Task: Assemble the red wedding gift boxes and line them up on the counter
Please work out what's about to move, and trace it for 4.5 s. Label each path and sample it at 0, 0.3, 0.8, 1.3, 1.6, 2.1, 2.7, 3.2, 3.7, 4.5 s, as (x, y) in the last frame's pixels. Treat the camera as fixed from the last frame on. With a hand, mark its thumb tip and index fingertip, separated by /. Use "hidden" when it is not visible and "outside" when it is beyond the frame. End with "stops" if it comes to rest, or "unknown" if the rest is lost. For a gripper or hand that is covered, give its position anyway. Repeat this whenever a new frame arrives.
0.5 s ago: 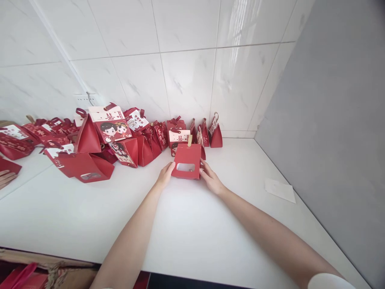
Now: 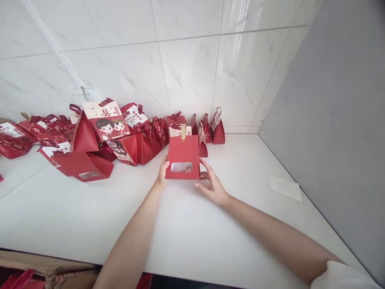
plain red gift box with window and gold handle: (183, 158) (184, 162) (188, 157) (174, 151) (169, 150) (193, 158) (195, 158) (196, 158) (193, 158) (172, 154)
left hand: (170, 161)/(176, 156) (174, 161)/(183, 160) (182, 163)/(183, 153) (165, 158)/(173, 153) (168, 159)/(176, 151) (181, 162)/(185, 159) (183, 164)/(187, 162) (183, 164)/(187, 162) (193, 171)/(183, 151) (163, 156)/(179, 151)
right hand: (199, 184)/(203, 160) (200, 182)/(194, 171) (202, 178)/(202, 160) (204, 174)/(209, 158) (202, 175)/(205, 160) (207, 169)/(206, 159) (210, 166)/(204, 159) (210, 166)/(206, 159) (201, 177)/(202, 161) (204, 173)/(205, 163)

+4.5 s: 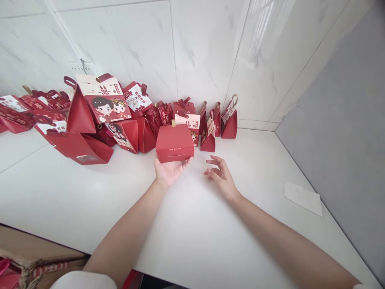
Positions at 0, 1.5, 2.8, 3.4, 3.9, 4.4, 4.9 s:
plain red gift box with window and gold handle: (174, 144) (195, 160) (190, 161) (190, 159) stops
left hand: (164, 146)/(183, 141) (191, 158)/(189, 152) (191, 164)/(176, 138) (199, 166)/(176, 137) (200, 166)/(176, 137) (200, 165)/(175, 139) (202, 167)/(176, 142)
right hand: (209, 169)/(211, 158) (211, 163)/(215, 147) (206, 160)/(195, 147) (204, 156)/(201, 155) (205, 156)/(204, 157) (193, 164)/(186, 139) (198, 157)/(189, 143)

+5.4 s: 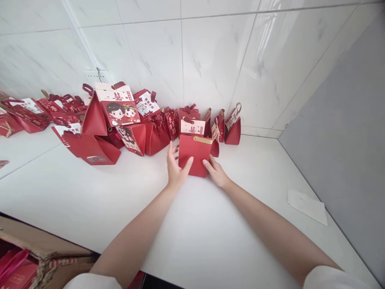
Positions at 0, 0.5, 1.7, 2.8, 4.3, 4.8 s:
plain red gift box with window and gold handle: (194, 156) (195, 158) (185, 152) (188, 156) (193, 169) (194, 168)
left hand: (192, 159)/(171, 142) (181, 154)/(187, 155) (181, 153)/(177, 146) (173, 150)/(178, 154) (189, 156)/(191, 150) (189, 156)/(191, 148)
right hand: (204, 160)/(201, 150) (207, 159)/(208, 146) (201, 167)/(197, 163) (196, 171)/(196, 167) (206, 157)/(201, 151) (208, 155)/(210, 152)

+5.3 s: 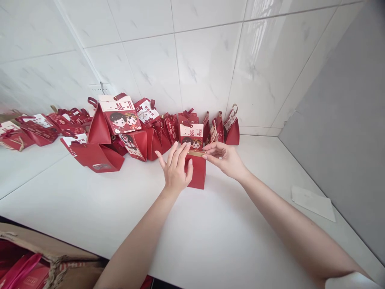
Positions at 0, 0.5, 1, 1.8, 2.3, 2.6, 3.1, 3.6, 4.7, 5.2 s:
plain red gift box with window and gold handle: (194, 170) (194, 170) (194, 170) (194, 172) (196, 161) (201, 159) (201, 153) (191, 148) stops
left hand: (190, 161)/(190, 146) (197, 166)/(195, 149) (205, 171)/(196, 150) (202, 170)/(198, 149) (188, 156)/(186, 149) (190, 162)/(188, 150) (182, 158)/(183, 157) (187, 159)/(197, 158) (192, 159)/(201, 160) (191, 159)/(201, 160)
right hand: (204, 157)/(204, 150) (202, 159)/(205, 162) (202, 160)/(202, 159) (196, 168)/(190, 163) (210, 154)/(207, 139) (210, 155)/(212, 138) (210, 161)/(214, 158) (210, 158)/(211, 156) unknown

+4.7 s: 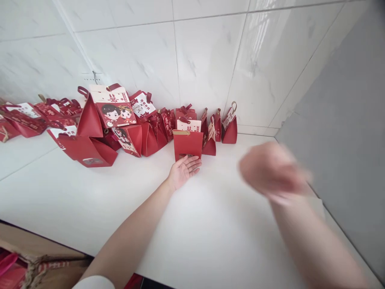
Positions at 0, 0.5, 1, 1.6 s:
left hand: (187, 157)/(196, 158) (186, 156)/(196, 158) (174, 151)/(200, 154) (175, 151)/(195, 152)

